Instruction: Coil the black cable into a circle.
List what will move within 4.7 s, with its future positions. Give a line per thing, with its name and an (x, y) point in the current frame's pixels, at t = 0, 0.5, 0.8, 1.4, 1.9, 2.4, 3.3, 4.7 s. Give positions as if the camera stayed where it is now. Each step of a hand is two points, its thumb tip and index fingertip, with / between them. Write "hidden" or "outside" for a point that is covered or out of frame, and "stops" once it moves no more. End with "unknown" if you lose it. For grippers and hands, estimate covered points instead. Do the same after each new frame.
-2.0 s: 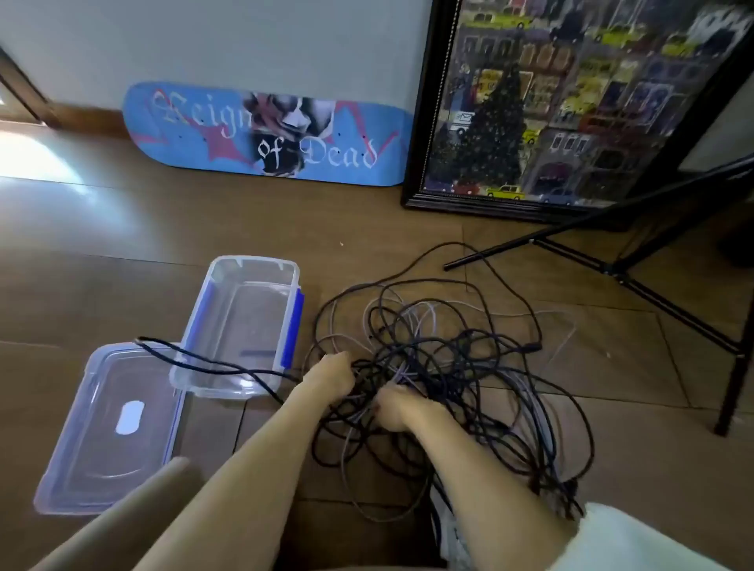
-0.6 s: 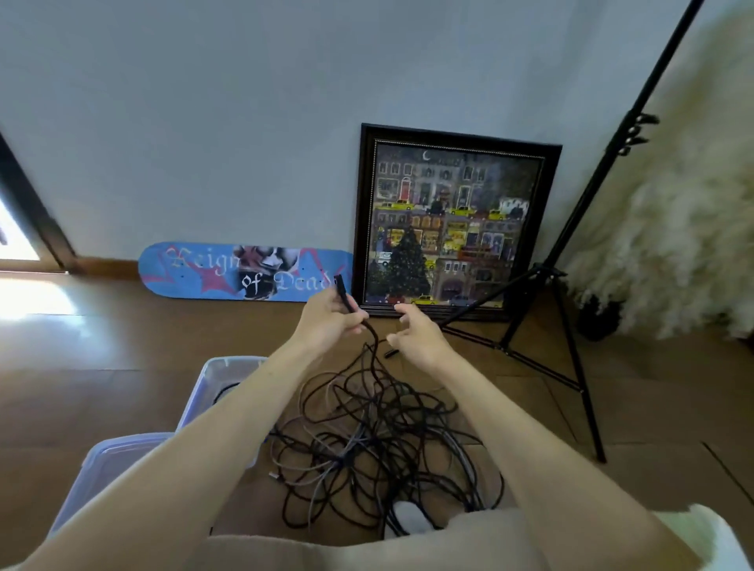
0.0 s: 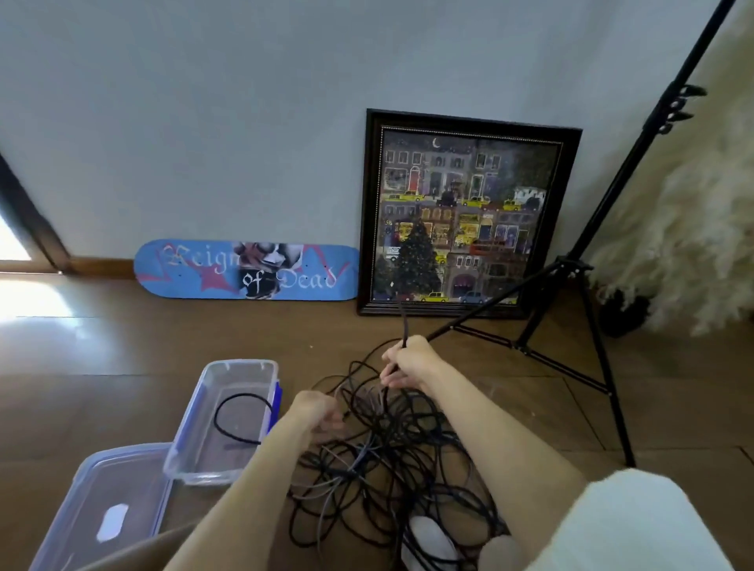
thick black cable: (386, 389) (330, 394) (339, 383) (368, 383) (403, 361) (364, 379) (379, 350) (458, 416)
left hand: (327, 407)/(337, 410) (302, 441)/(305, 438) (303, 448)/(301, 438) (358, 452)/(378, 448) (364, 330)/(360, 334) (358, 316)/(349, 333) (313, 341)/(325, 322) (473, 383)/(480, 397)
right hand: (393, 351)/(385, 363) (331, 355)/(321, 358) (354, 344)/(344, 344) (376, 328)/(379, 336) (399, 350)/(386, 335) (427, 347)/(423, 335) (414, 339)/(391, 292) (440, 277)/(410, 267)

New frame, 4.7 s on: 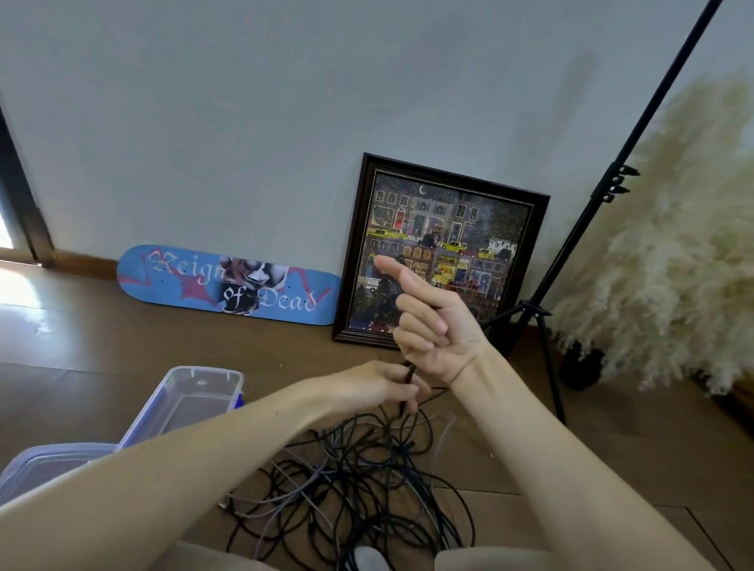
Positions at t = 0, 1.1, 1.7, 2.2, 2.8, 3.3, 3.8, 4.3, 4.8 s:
thick black cable: (402, 409) (433, 311) (441, 313) (404, 338) (389, 331) (344, 361) (366, 320) (393, 329) (390, 329)
left hand: (422, 386)/(427, 402) (398, 364)/(401, 360) (385, 341)/(399, 340) (387, 323)/(383, 331) (383, 302)/(400, 321) (378, 315)/(387, 323) (370, 305)/(387, 317) (398, 328)/(408, 343) (387, 320)/(402, 333)
right hand: (396, 278)/(371, 264) (396, 332)/(358, 308) (400, 308)/(383, 319) (410, 287)/(399, 347) (372, 282)/(374, 343) (362, 297)/(364, 350) (407, 273)/(400, 308) (437, 267)/(426, 299) (434, 272)/(426, 304)

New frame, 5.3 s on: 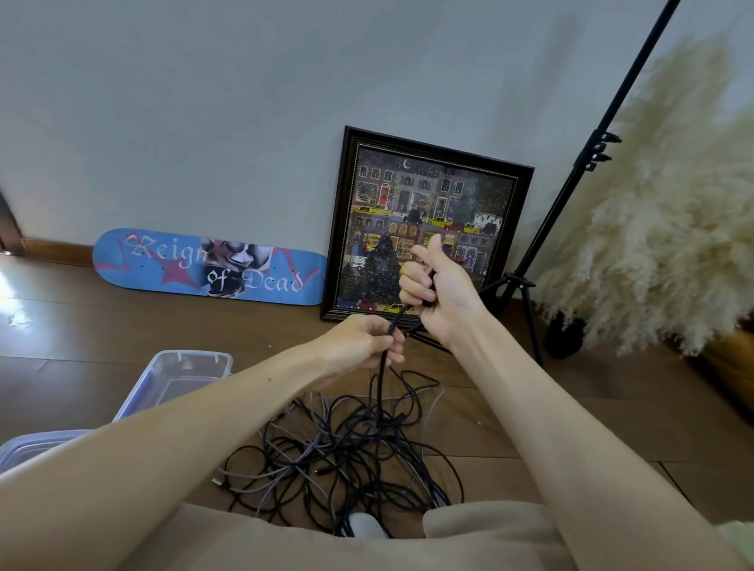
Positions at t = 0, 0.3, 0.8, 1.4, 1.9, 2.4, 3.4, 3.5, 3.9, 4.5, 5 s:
thick black cable: (396, 320) (406, 324) (416, 263) (441, 285) (359, 301) (386, 299) (417, 268) (418, 276) (456, 272) (394, 336) (399, 303)
left hand: (388, 339)/(403, 340) (403, 344)/(412, 346) (392, 343)/(401, 351) (374, 311)/(371, 322) (350, 292)/(361, 285) (370, 319)/(381, 330) (403, 358)/(410, 345) (405, 363)/(400, 347) (382, 325)/(387, 336) (378, 278)/(377, 284) (381, 310)/(397, 317)
right hand: (433, 236)/(410, 246) (407, 244)/(422, 232) (368, 279)/(401, 230) (390, 261)/(404, 310) (330, 302)/(320, 342) (399, 252)/(369, 254) (373, 298)/(394, 239) (370, 304)/(394, 268) (400, 277)/(420, 299) (367, 305)/(363, 354) (415, 248)/(393, 277)

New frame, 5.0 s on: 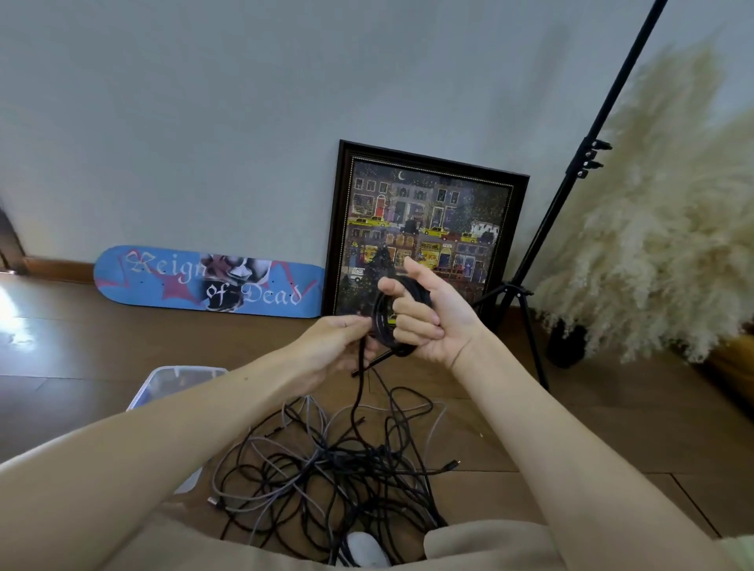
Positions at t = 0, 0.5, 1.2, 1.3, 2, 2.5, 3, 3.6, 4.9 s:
thick black cable: (386, 316) (414, 315) (442, 285) (442, 282) (437, 323) (462, 311) (408, 356) (394, 341) (416, 319)
left hand: (371, 322)/(386, 330) (356, 356)/(366, 355) (401, 376)/(412, 356) (400, 372)/(406, 350) (366, 393)/(373, 354) (375, 324)/(380, 336) (350, 289)/(372, 277) (356, 318)/(340, 332) (393, 356)/(400, 350)
right hand: (400, 260)/(377, 290) (433, 264)/(385, 283) (398, 274)/(440, 256) (399, 276)/(446, 249) (400, 339)/(411, 361) (409, 295)/(424, 332) (374, 313)/(378, 382) (379, 334)/(360, 354) (400, 272)/(398, 283)

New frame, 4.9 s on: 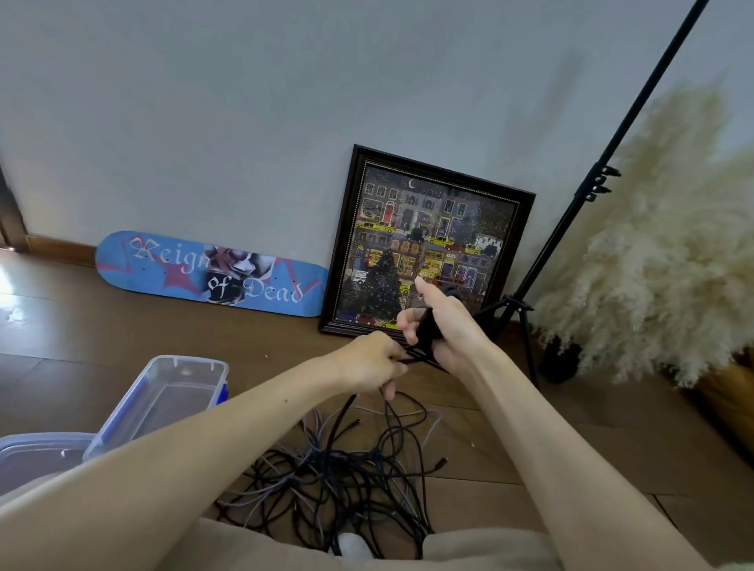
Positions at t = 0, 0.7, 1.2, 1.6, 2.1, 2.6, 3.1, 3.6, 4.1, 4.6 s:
thick black cable: (428, 327) (411, 347) (400, 341) (391, 337) (410, 319) (417, 320) (417, 322) (422, 312) (451, 287) (442, 317)
left hand: (403, 362)/(409, 356) (403, 338)/(396, 332) (390, 319)/(393, 316) (387, 298)/(392, 314) (399, 317)/(415, 321) (399, 319)/(413, 327) (388, 311)/(403, 317) (397, 335)/(413, 337) (416, 371)/(416, 381) (403, 340)/(395, 346)
right hand: (416, 280)/(411, 290) (393, 285)/(374, 358) (382, 293)/(360, 375) (386, 294)/(373, 338) (425, 268)/(399, 295) (424, 266)/(387, 297) (428, 270)/(390, 299) (443, 260)/(401, 271) (433, 250)/(429, 256) (390, 323)/(423, 370)

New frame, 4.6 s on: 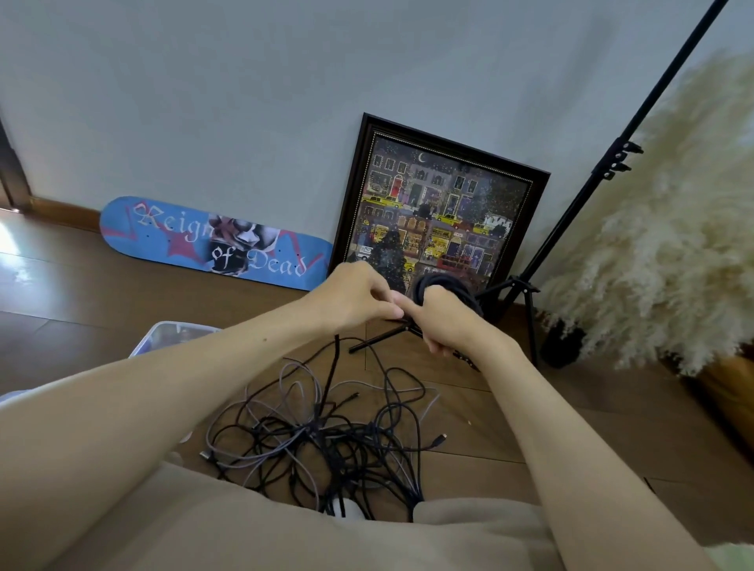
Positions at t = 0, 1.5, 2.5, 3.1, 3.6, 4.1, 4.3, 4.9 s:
thick black cable: (445, 288) (417, 290) (471, 263) (432, 342) (419, 327) (478, 299) (450, 326) (410, 317)
left hand: (404, 310)/(396, 316) (389, 275)/(402, 281) (402, 345)/(410, 351) (395, 336)/(400, 333) (379, 309)/(385, 310) (292, 278)/(325, 270) (285, 295)/(309, 285) (365, 285)/(360, 303)
right hand: (391, 293)/(423, 342) (434, 232)/(370, 261) (429, 240)/(434, 278) (386, 305)/(397, 343) (408, 264)/(385, 349) (426, 307)/(430, 314) (410, 321)/(407, 338) (383, 282)/(355, 337)

